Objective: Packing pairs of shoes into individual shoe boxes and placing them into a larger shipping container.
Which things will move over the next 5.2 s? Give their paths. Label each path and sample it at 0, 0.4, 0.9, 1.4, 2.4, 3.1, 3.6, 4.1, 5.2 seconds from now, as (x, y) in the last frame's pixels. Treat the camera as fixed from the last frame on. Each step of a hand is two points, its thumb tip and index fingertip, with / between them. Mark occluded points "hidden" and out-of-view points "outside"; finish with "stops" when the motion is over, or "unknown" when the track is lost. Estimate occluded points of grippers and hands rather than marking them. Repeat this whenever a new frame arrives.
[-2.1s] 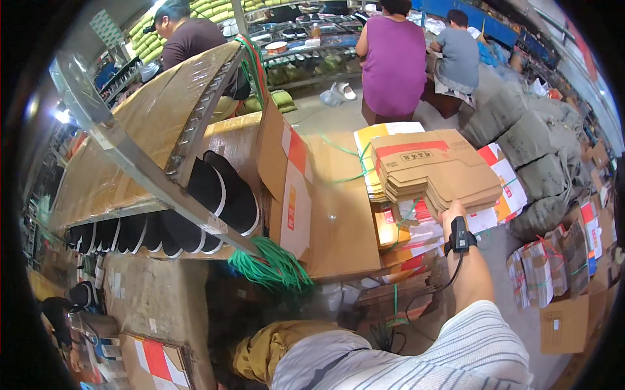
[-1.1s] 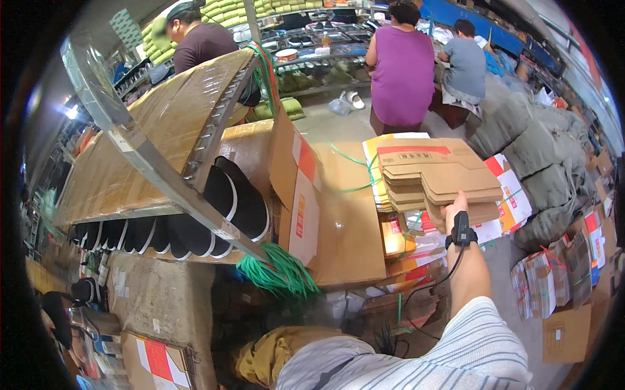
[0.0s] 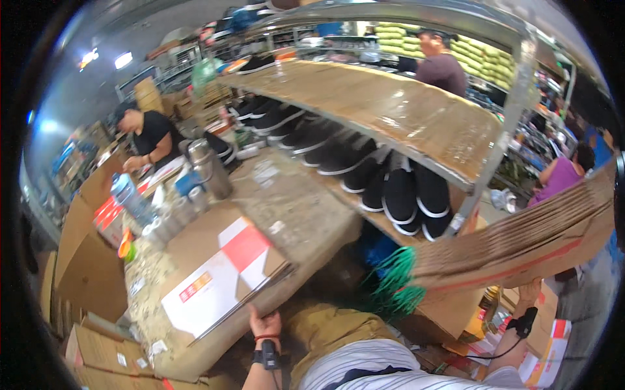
stack of flat shoe box blanks: (518, 239) (291, 231) (213, 267) (215, 268) (243, 300) stops
brown shoe box with red stripe: hidden hidden hidden hidden (166, 255) (190, 248) (197, 268) (213, 257) (191, 261)
pair of black cloth shoes: hidden hidden hidden hidden hidden hidden hidden (358, 158) (255, 231)
left hand: (245, 304)/(259, 298) (253, 288)/(258, 274) (204, 314)/(215, 301) (195, 340)/(175, 338) (136, 320)/(125, 291) (173, 277)/(141, 259) (164, 292)/(151, 277) (200, 282)/(181, 265) (208, 283)/(204, 267)
right hand: (539, 278)/(537, 265) (373, 219)/(357, 188) (269, 225)/(270, 223) (284, 281)/(281, 251) (241, 193)/(225, 179) (212, 172)/(215, 164) (208, 227)/(208, 209) (361, 146)/(379, 131) (258, 214)/(238, 218)

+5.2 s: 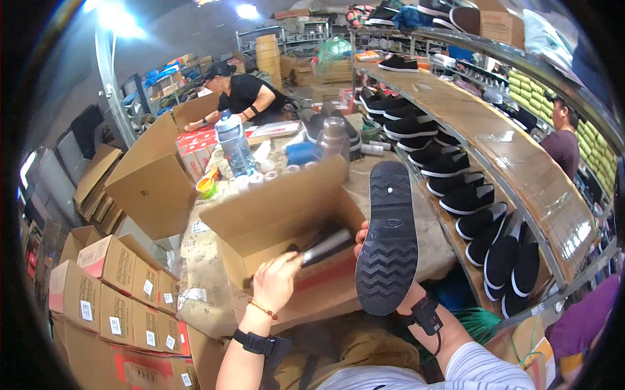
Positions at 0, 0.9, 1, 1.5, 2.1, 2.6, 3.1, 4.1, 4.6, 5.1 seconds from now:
brown shoe box with red stripe: (288, 239) (309, 244) (301, 249) (308, 248) (215, 328) (137, 373) (145, 366) stops
left hand: (296, 268)/(301, 252) (243, 261)/(237, 251) (256, 272)/(252, 253) (299, 285)/(288, 239) (298, 355)/(279, 339) (133, 388)/(133, 375) (146, 383)/(128, 385) (213, 276)/(209, 231) (256, 258)/(232, 224) (260, 261)/(246, 228)
right hand: (388, 226)/(366, 222) (358, 202)/(365, 193) (353, 234)/(341, 202) (342, 253)/(328, 219) (301, 337)/(276, 304) (303, 364)/(293, 360) (352, 319)/(344, 318) (394, 211)/(389, 177) (335, 203)/(337, 193) (335, 232)/(338, 202)

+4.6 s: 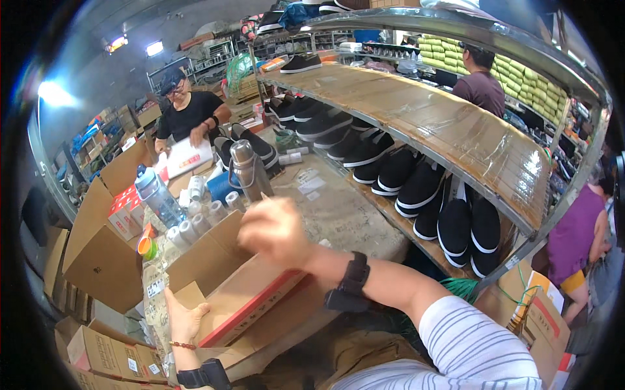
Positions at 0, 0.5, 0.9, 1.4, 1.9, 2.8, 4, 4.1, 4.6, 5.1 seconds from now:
brown shoe box with red stripe: (234, 283) (248, 286) (251, 270) (256, 274) (217, 270) (227, 270) (246, 285) (245, 285) (254, 286) hidden
pair of black cloth shoes: (420, 190) (420, 190) (420, 190) (387, 178) (339, 237) (244, 284) hidden hidden hidden hidden
left hand: (206, 308)/(173, 282) (209, 310)/(184, 284) (232, 298)/(207, 278) (236, 294)/(212, 273) (300, 302)/(284, 278) (214, 297)/(166, 286) (252, 323)/(233, 279) (251, 326)/(231, 282) (250, 339)/(206, 342) unknown
right hand: (248, 235)/(246, 225) (266, 260)/(260, 228) (335, 189)/(338, 183) (398, 158)/(388, 163) (348, 251)/(327, 254) (274, 235)/(274, 229) (299, 272)/(254, 246) (298, 274)/(258, 251) (297, 248)/(278, 230) (245, 291)/(223, 278)

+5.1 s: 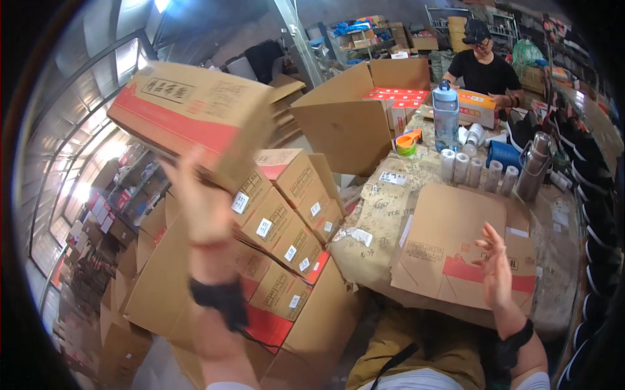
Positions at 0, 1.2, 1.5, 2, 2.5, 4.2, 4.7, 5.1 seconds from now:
brown shoe box with red stripe: (190, 122) (208, 152) stops
brown shoe box with red stripe: hidden (475, 234) (500, 231) (503, 238) (490, 246) (506, 223) (506, 223) (495, 226)
pair of black cloth shoes: hidden hidden hidden hidden hidden (557, 299) (551, 235) (494, 247)
left hand: (198, 148)/(196, 133) (408, 256)/(403, 237) (422, 197)/(427, 192) (453, 231)/(443, 189) (443, 221)/(436, 186) (530, 313)/(540, 278) (469, 224)/(468, 220) (459, 226)/(450, 193)
right hand: (509, 251)/(490, 225) (523, 291)/(537, 266) (561, 229)/(563, 205) (555, 208)/(557, 205) (519, 239)/(535, 202) (566, 308)/(561, 293) (563, 239)/(562, 239) (549, 232)/(552, 232)

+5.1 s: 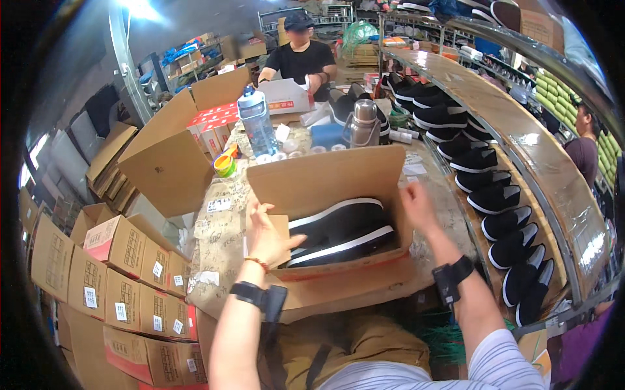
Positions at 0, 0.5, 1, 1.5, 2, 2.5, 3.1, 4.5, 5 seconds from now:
stack of flat shoe box blanks: (342, 291) (342, 291) (342, 291) (342, 291) (342, 291) (316, 246) (348, 280) stops
brown shoe box with red stripe: (330, 214) (331, 240) (338, 245) (132, 205) hidden hidden hidden hidden hidden
brown shoe box with red stripe: hidden hidden hidden hidden hidden hidden (305, 241) (324, 230) (335, 232)
left hand: (293, 230)/(268, 203) (289, 259)/(293, 222) (317, 288)/(327, 241) (208, 284)/(126, 272) unknown
right hand: (396, 194)/(401, 191) (389, 252)/(366, 211) (397, 231)/(401, 204) (308, 270)/(282, 230) (343, 268)/(337, 265) (378, 289)/(391, 251) (392, 255)/(387, 225) (381, 201)/(386, 181) (509, 222)/(514, 229)

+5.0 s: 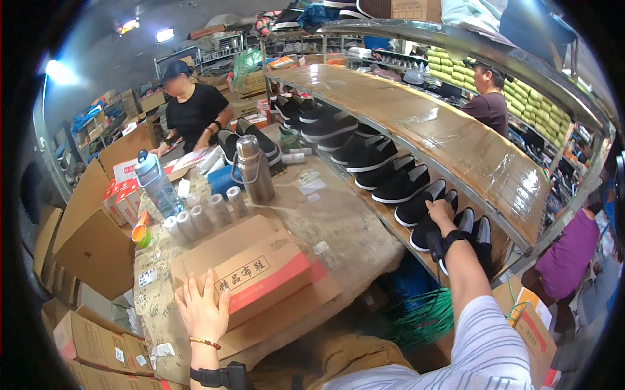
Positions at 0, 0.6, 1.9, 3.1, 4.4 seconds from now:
brown shoe box with red stripe: (249, 275) (247, 274) (218, 260) (243, 276) (56, 317)
pair of black cloth shoes: (426, 213) (420, 200) (223, 260) hidden hidden
left hand: (224, 294)/(206, 272) (226, 294)/(206, 272) (246, 305)/(250, 300) (241, 316)/(220, 269) unknown
right hand: (425, 200)/(433, 204) (423, 192)/(431, 191) (250, 257)/(253, 252) (296, 280)/(259, 247) (261, 287)/(256, 279)

